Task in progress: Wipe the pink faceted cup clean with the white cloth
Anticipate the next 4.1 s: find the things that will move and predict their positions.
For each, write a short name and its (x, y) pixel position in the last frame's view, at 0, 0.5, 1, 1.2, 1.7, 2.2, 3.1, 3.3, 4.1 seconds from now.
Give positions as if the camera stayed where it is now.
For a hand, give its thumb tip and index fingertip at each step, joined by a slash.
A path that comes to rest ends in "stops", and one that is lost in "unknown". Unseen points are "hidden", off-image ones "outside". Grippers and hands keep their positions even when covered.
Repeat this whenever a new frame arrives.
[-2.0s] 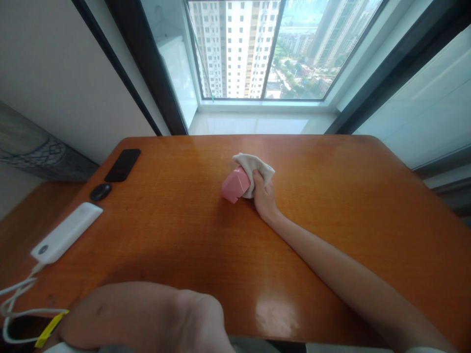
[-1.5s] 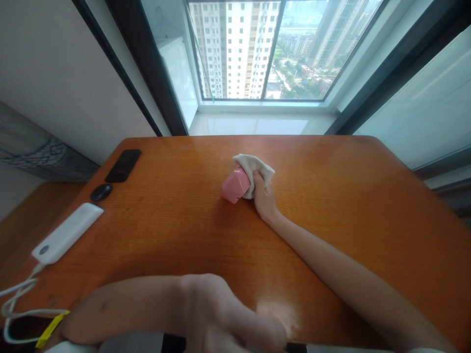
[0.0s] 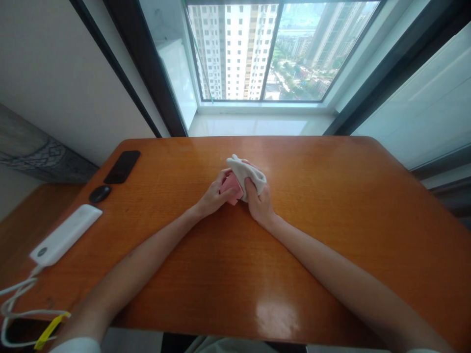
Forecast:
right hand: (248, 178)/(241, 165) (252, 173)/(243, 168) (245, 182)/(239, 167) (251, 175)/(242, 168) (250, 177)/(242, 169) (244, 184)/(239, 168) (253, 176)/(243, 168) (242, 187)/(236, 170) (241, 190)/(234, 173)

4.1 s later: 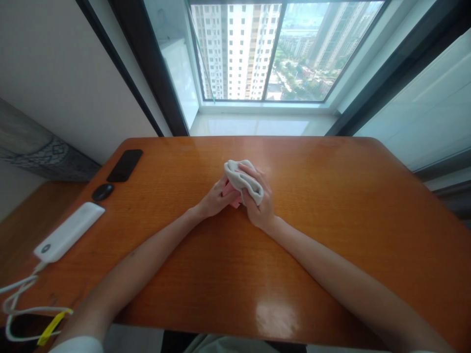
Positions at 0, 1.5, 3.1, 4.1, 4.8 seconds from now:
white cloth: (243, 179) (242, 181) (250, 177) stops
left hand: (241, 190)/(240, 177) (241, 193)/(241, 179) (248, 204)/(245, 182) (248, 208)/(245, 188) unknown
right hand: (243, 189)/(237, 172) (242, 193)/(236, 175) (253, 180)/(245, 170) (255, 181)/(246, 172) (254, 184)/(245, 169)

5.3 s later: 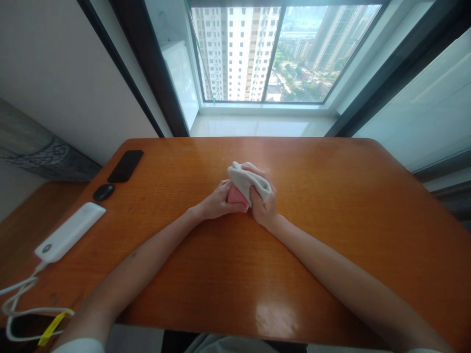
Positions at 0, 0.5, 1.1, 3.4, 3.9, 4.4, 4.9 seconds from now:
white cloth: (248, 181) (247, 186) (255, 174) (254, 178) (246, 188) (241, 197) (250, 182)
left hand: (248, 206)/(244, 193) (248, 212)/(246, 186) (248, 208)/(245, 180) (249, 208)/(246, 179) (249, 206)/(245, 179) (248, 208)/(246, 188) (248, 209)/(246, 184)
right hand: (252, 189)/(243, 173) (250, 192)/(240, 177) (259, 180)/(249, 168) (255, 186)/(246, 169) (246, 200)/(238, 182) (242, 204)/(233, 188) (253, 187)/(243, 177)

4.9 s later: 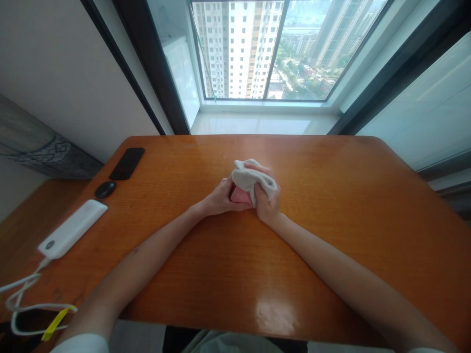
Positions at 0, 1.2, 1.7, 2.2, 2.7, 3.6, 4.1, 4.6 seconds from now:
white cloth: (252, 179) (256, 176) (247, 181) (252, 177) (242, 190) (243, 187) (251, 179) (244, 187)
left hand: (250, 207)/(248, 182) (248, 206)/(245, 171) (249, 211)/(246, 173) (250, 209)/(245, 174) (249, 211)/(249, 181) (249, 207)/(248, 179) (249, 206)/(245, 173) (248, 212)/(247, 179)
right hand: (256, 185)/(245, 175) (258, 177)/(249, 169) (251, 188)/(240, 173) (254, 182)/(244, 171) (243, 199)/(234, 183) (244, 198)/(234, 181) (258, 180)/(247, 166) (245, 196)/(235, 178)

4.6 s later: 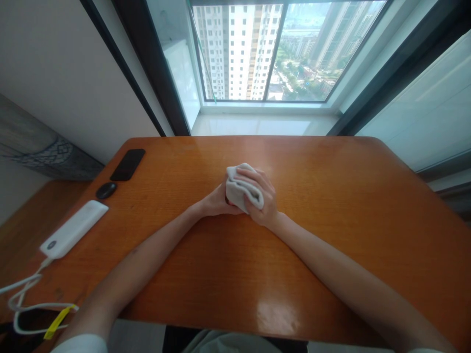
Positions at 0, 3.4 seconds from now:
right hand: (243, 197)/(234, 179) (252, 184)/(242, 172)

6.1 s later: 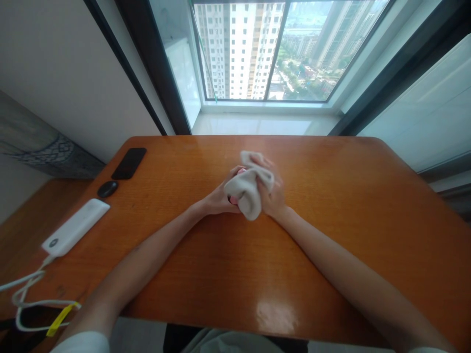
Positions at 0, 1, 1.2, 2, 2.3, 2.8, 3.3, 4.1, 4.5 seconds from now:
white cloth: (249, 185) (242, 186) (240, 185) (237, 178) (245, 175) (244, 180) (240, 180) (251, 171) (251, 171)
pink faceted cup: (234, 198) hidden hidden hidden (240, 192) (235, 195) (234, 197) (241, 189) (240, 188)
right hand: (260, 179)/(253, 168) (248, 227)/(229, 197) (240, 204)/(231, 184) (232, 182)/(225, 174) (247, 173)/(238, 166) (241, 189)/(247, 161) (241, 191)/(237, 173) (257, 177)/(248, 165) (258, 174)/(248, 162)

